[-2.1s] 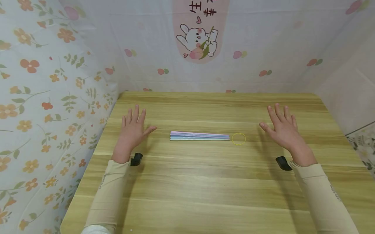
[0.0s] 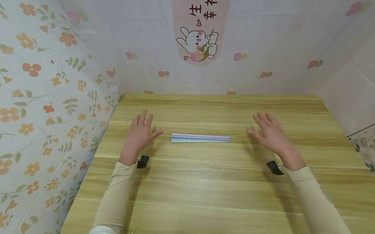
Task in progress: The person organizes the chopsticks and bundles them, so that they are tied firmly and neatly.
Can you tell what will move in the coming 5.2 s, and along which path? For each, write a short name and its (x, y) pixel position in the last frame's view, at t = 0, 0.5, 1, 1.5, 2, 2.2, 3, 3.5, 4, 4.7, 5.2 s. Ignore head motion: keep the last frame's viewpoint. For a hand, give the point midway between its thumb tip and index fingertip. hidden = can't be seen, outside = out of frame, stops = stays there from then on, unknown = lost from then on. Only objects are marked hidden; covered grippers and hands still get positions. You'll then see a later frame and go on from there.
left hand: (158, 124) (160, 125) (161, 126) (164, 126) (168, 128) (171, 130) (178, 132) (181, 136) stops
right hand: (254, 124) (249, 128) (246, 131) unknown

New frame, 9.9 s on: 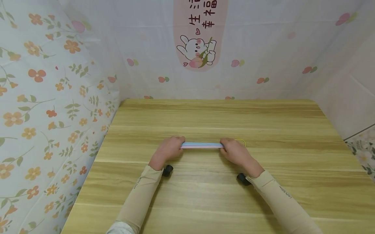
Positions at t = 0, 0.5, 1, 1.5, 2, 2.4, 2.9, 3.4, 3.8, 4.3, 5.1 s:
left hand: (182, 148) (187, 148) (189, 148) (190, 153) (190, 150) (190, 150) (190, 150) (188, 148) (185, 148) (185, 148) (189, 149)
right hand: (224, 149) (227, 149) (224, 146) (225, 146) (225, 145) (225, 145) (225, 144) (227, 144) (231, 142) (225, 135) (225, 134)

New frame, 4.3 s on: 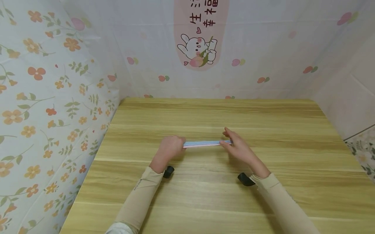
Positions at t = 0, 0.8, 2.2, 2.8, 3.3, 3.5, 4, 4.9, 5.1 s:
right hand: (225, 135) (225, 133) (224, 136) (231, 131) (227, 132) (227, 133) (226, 133) (232, 134) (240, 133)

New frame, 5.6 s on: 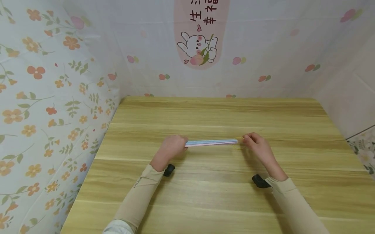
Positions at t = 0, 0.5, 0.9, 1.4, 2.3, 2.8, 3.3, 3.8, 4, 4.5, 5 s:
yellow rubber band: (239, 143) (239, 143) (239, 143) (237, 145) (240, 142) (237, 138) (227, 139) (225, 144) (225, 146) (227, 148) (224, 150)
right hand: (247, 137) (245, 147) (244, 149) (246, 148) (247, 142) (243, 136) (233, 141) (228, 148) (228, 150) (229, 153) (225, 161)

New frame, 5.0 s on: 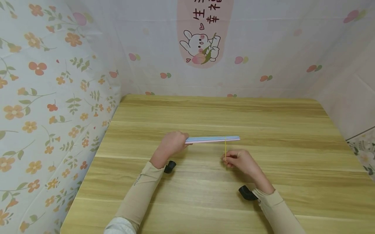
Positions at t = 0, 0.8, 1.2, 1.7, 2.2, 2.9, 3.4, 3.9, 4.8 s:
yellow rubber band: (226, 150) (226, 144) (231, 143) (233, 142) (231, 141) (227, 143) (226, 143) (226, 147) (229, 143)
right hand: (225, 160) (231, 141) (236, 139) (237, 137) (232, 138) (230, 141) (230, 145) (229, 154) (235, 141)

